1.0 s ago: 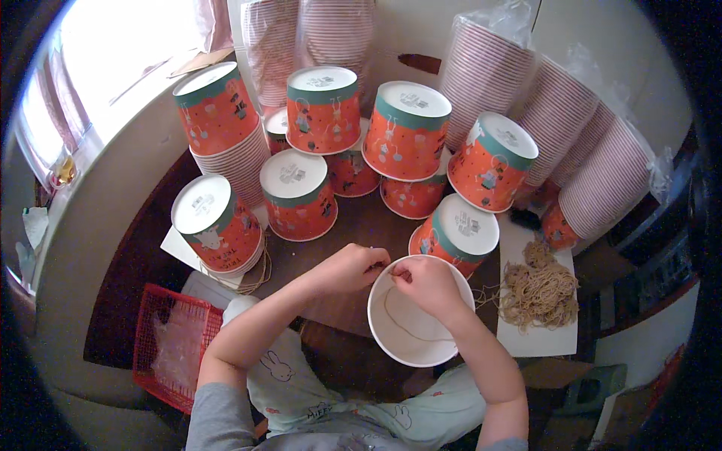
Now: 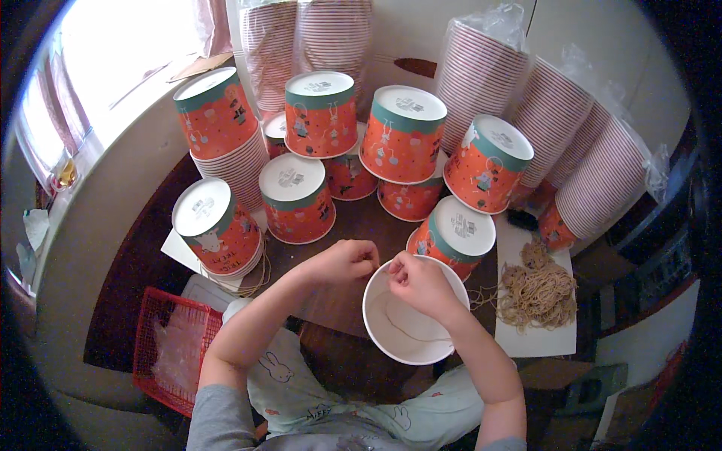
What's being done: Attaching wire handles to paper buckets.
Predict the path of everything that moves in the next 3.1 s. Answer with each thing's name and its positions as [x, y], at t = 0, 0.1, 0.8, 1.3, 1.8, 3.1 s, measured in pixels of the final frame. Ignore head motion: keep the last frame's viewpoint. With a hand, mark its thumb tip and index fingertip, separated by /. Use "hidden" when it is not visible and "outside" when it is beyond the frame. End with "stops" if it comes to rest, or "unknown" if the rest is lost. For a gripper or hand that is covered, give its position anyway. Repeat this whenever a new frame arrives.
white-lined paper bucket: [415, 310] [415, 309] [415, 309] [407, 283] stops
piece of brown twine: [395, 324] [393, 322] [355, 253] [336, 282] [379, 295] [384, 273]
left hand: [373, 264]/[375, 264] [368, 260]/[370, 262] [322, 188]/[321, 196] [348, 218]/[348, 222] [387, 282]/[389, 284] [369, 283]/[365, 278]
right hand: [392, 281]/[396, 270] [393, 283]/[396, 270] [365, 324]/[382, 301] [404, 323]/[402, 309] [416, 262]/[405, 260] [400, 297]/[406, 295]

